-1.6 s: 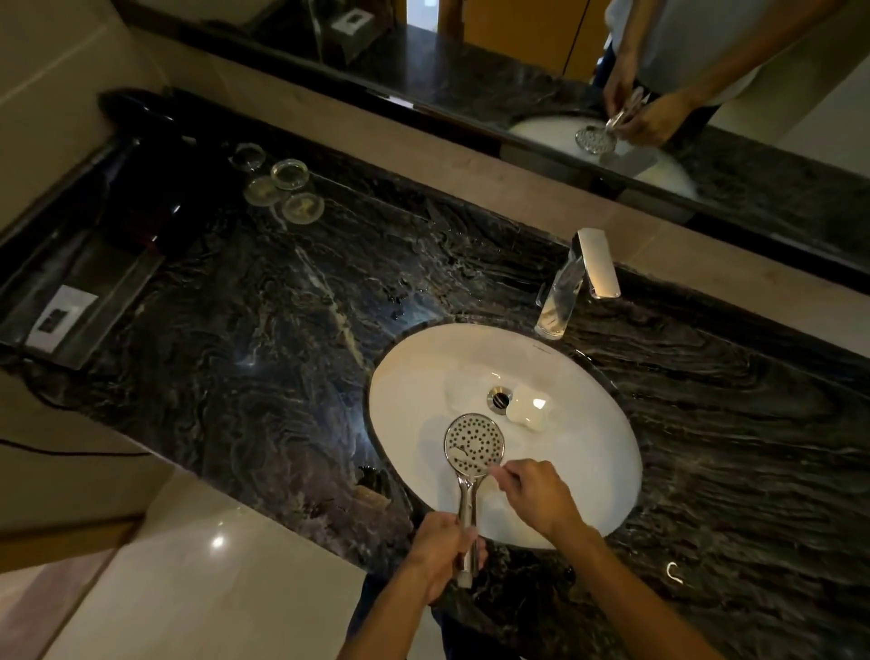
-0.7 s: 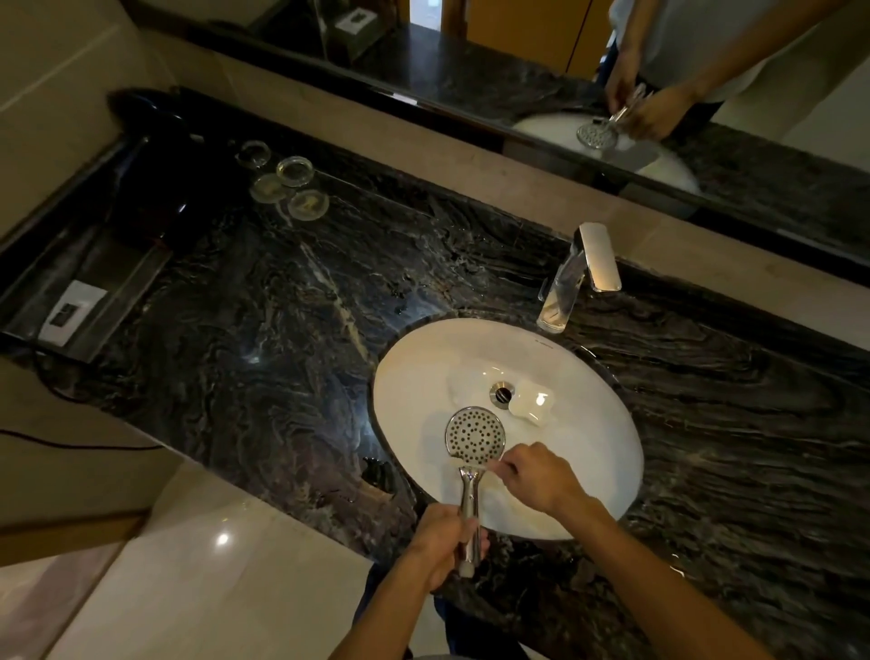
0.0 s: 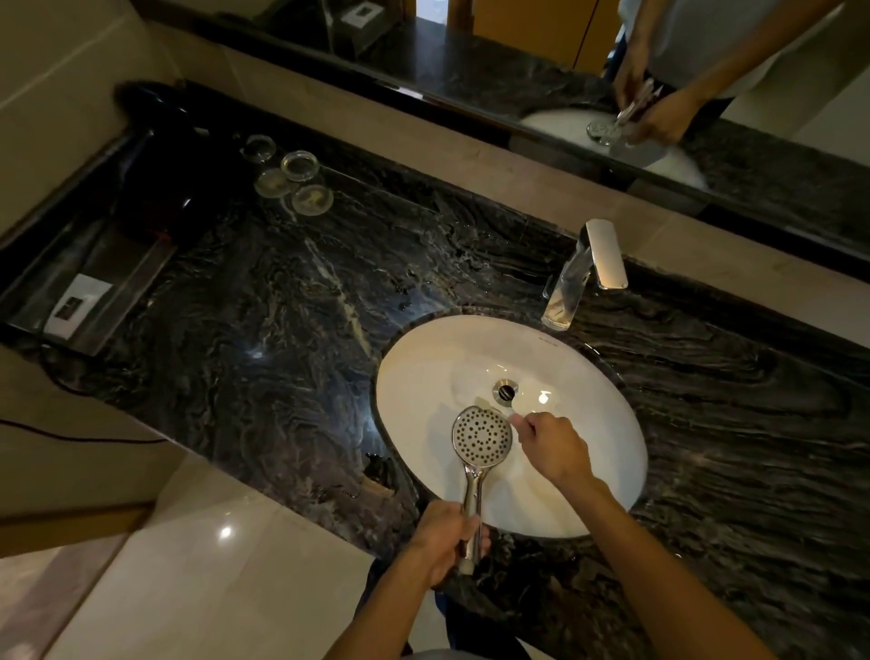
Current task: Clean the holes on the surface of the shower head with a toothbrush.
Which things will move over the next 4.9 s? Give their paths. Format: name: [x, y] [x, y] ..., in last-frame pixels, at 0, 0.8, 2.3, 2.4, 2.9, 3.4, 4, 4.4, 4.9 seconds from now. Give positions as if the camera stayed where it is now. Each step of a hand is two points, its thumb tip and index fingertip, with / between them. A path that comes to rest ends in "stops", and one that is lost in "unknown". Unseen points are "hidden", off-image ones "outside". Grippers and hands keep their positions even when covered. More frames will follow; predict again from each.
white toothbrush: [518, 423] [502, 477] [515, 439] [510, 473] [517, 460] [521, 441] [520, 448] [525, 439] [510, 459]
right hand: [512, 415]/[526, 443] [496, 469]/[515, 490] [512, 430]/[522, 456] [506, 464]/[521, 491] [513, 452]/[519, 476] [523, 432]/[526, 456] [521, 441]/[522, 462] [527, 432]/[528, 452] [510, 451]/[515, 469]

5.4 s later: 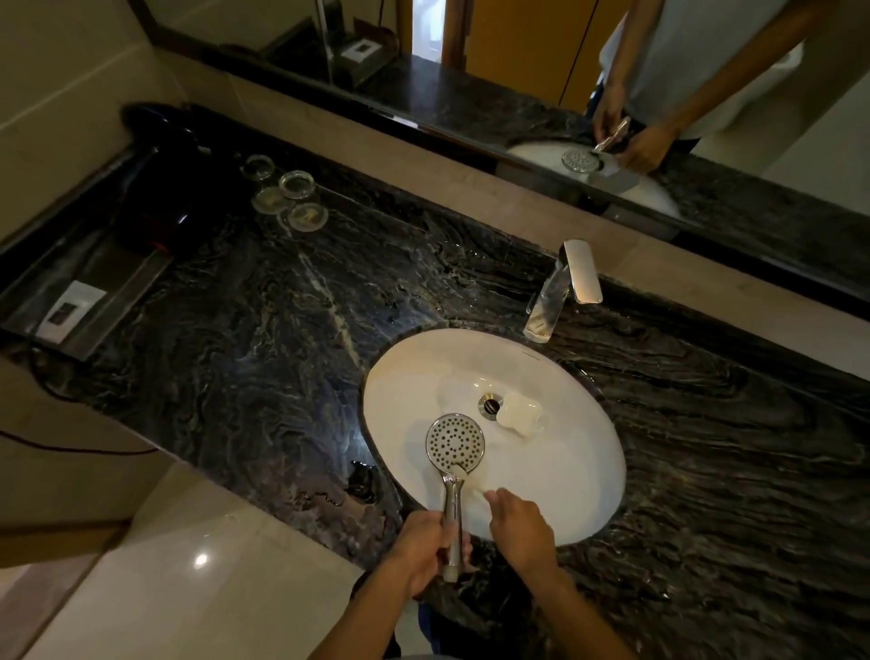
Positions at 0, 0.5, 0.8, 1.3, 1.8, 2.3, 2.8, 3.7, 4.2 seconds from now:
white toothbrush: [489, 498] [494, 486] [503, 451] [495, 482] [490, 491] [499, 458] [505, 457] [485, 476] [485, 451]
right hand: [490, 491]/[494, 508] [496, 481]/[499, 490] [508, 451]/[509, 457] [499, 476]/[501, 487] [492, 485]/[493, 500] [501, 454]/[501, 470] [510, 452]/[509, 470] [489, 474]/[493, 484] [486, 455]/[481, 453]

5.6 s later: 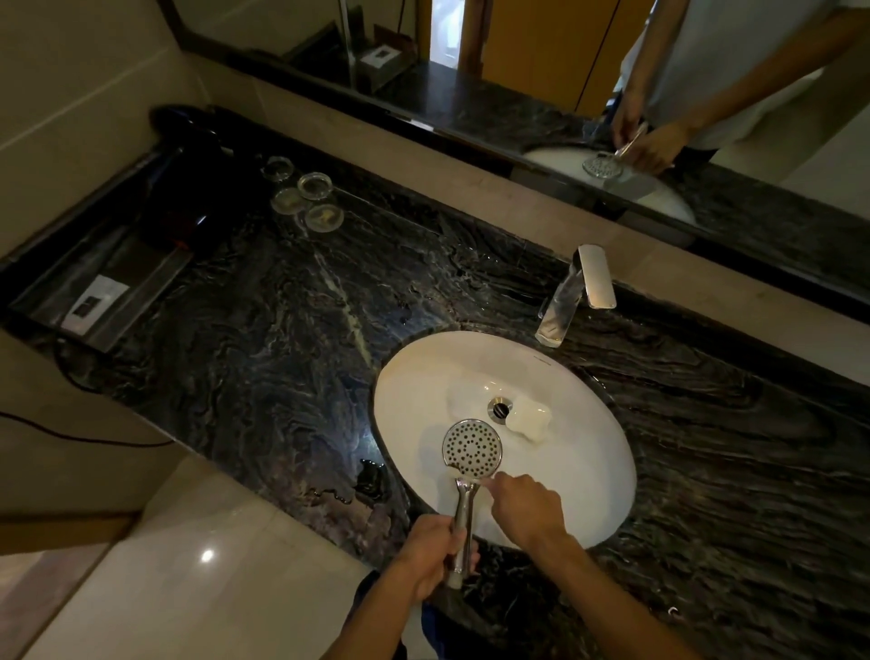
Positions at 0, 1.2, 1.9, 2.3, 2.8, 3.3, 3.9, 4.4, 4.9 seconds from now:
white toothbrush: [489, 483] [503, 491] [491, 509] [483, 490] [511, 455] [509, 437] [508, 444] [521, 443] [525, 440]
right hand: [502, 487]/[495, 481] [509, 492]/[506, 492] [494, 515]/[494, 514] [485, 481]/[492, 498] [517, 458]/[513, 458] [514, 443]/[513, 442] [513, 456]/[508, 452] [529, 454]/[519, 444] [530, 445]/[527, 444]

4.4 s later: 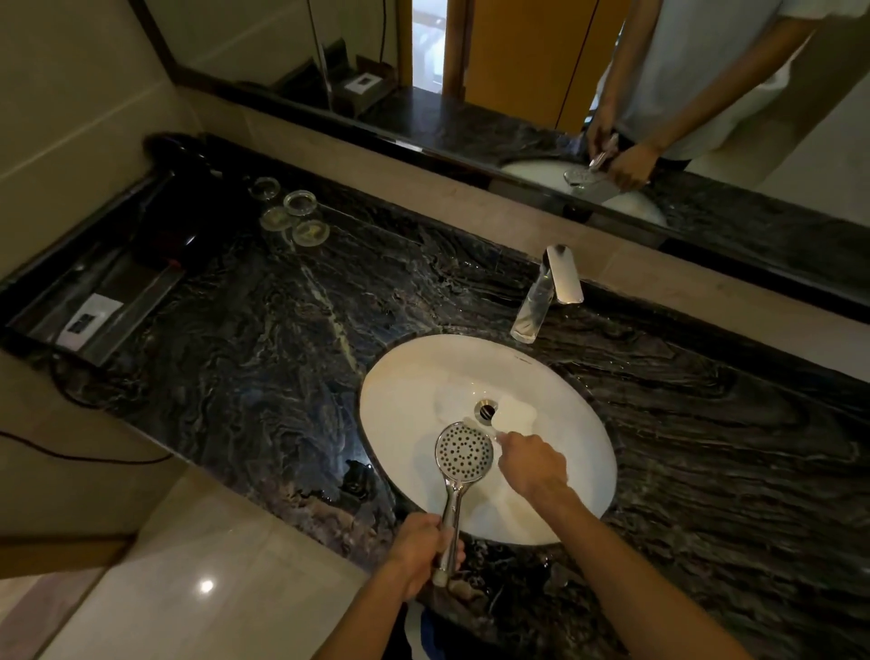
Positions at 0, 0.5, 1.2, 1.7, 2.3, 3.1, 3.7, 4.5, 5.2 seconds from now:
white toothbrush: [502, 437] [506, 435] [506, 462] [512, 460] [513, 459] [486, 495] [494, 464] [505, 436] [483, 470]
right hand: [509, 447]/[501, 439] [511, 439]/[509, 439] [511, 461]/[511, 465] [516, 456]/[515, 469] [516, 453]/[515, 468] [490, 497]/[489, 497] [498, 469]/[495, 467] [509, 443]/[509, 440] [495, 476]/[485, 466]

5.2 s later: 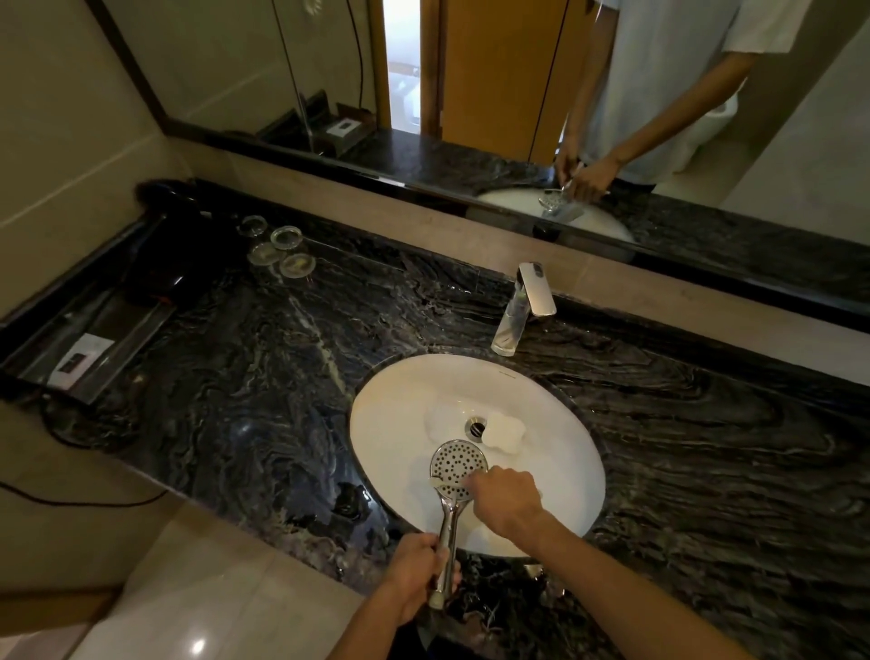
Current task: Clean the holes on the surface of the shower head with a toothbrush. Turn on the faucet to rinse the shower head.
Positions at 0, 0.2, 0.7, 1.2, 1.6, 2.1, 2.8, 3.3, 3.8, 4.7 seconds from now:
chrome shower head: [454, 502] [456, 503] [455, 504] [455, 504] [455, 503] [455, 501] [451, 500] [487, 484] [478, 482] [472, 426]
white toothbrush: [473, 483] [488, 453] [495, 455] [502, 457] [492, 492] [495, 500] [506, 496] [645, 493] [662, 529] hidden
left hand: [441, 566]/[454, 565] [442, 564]/[454, 565] [442, 567]/[453, 565] [443, 567]/[454, 566] [442, 564]/[454, 565] [441, 565]/[454, 564] [440, 570]/[457, 565] [480, 548]/[491, 545] [470, 539]/[478, 539] [462, 469]/[470, 475]
right hand: [484, 488]/[475, 480] [493, 462]/[492, 455] [502, 461]/[496, 457] [509, 469]/[502, 463] [497, 494]/[498, 494] [498, 503]/[494, 498] [484, 500]/[497, 498] [621, 505]/[622, 496] [641, 534]/[646, 535] [552, 306]/[531, 318]

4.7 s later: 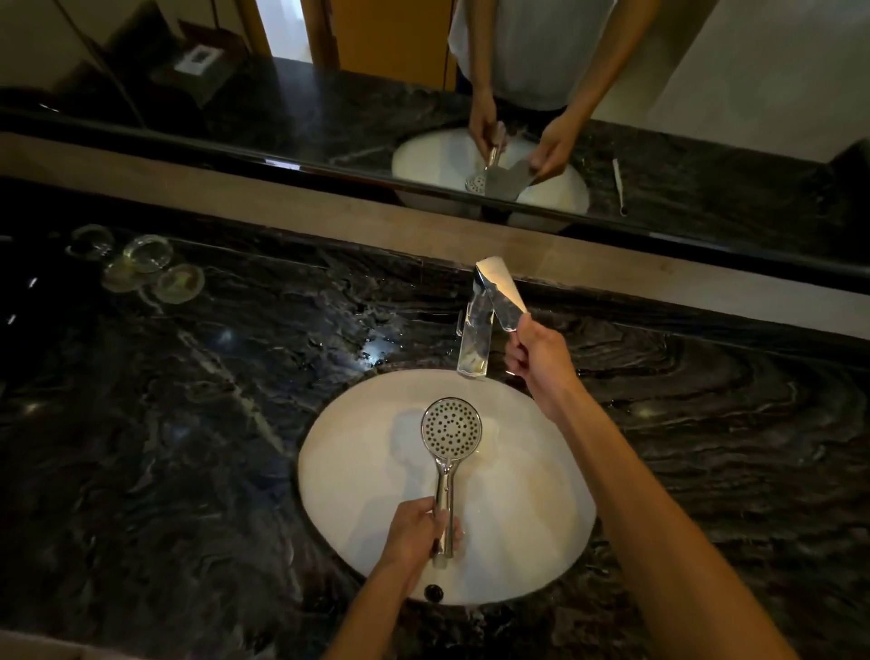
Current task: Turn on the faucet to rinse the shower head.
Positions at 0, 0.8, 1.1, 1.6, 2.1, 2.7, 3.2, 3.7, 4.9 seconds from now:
chrome shower head: [447, 461] [448, 448] [448, 449] [453, 436] [450, 437] [459, 425] stops
left hand: [444, 517]/[456, 524] [443, 496]/[452, 499] [442, 497]/[450, 494] [448, 488]/[458, 483] [450, 489]/[459, 480] [457, 475]/[464, 471] [464, 489]/[468, 485] stops
right hand: [524, 316]/[501, 333] [516, 337]/[496, 362] [477, 406]/[483, 405] [443, 455]/[438, 445] [441, 459]/[433, 450] [450, 445]/[447, 427] [451, 455]/[445, 436] [447, 453]/[438, 431] [489, 420]/[480, 419]

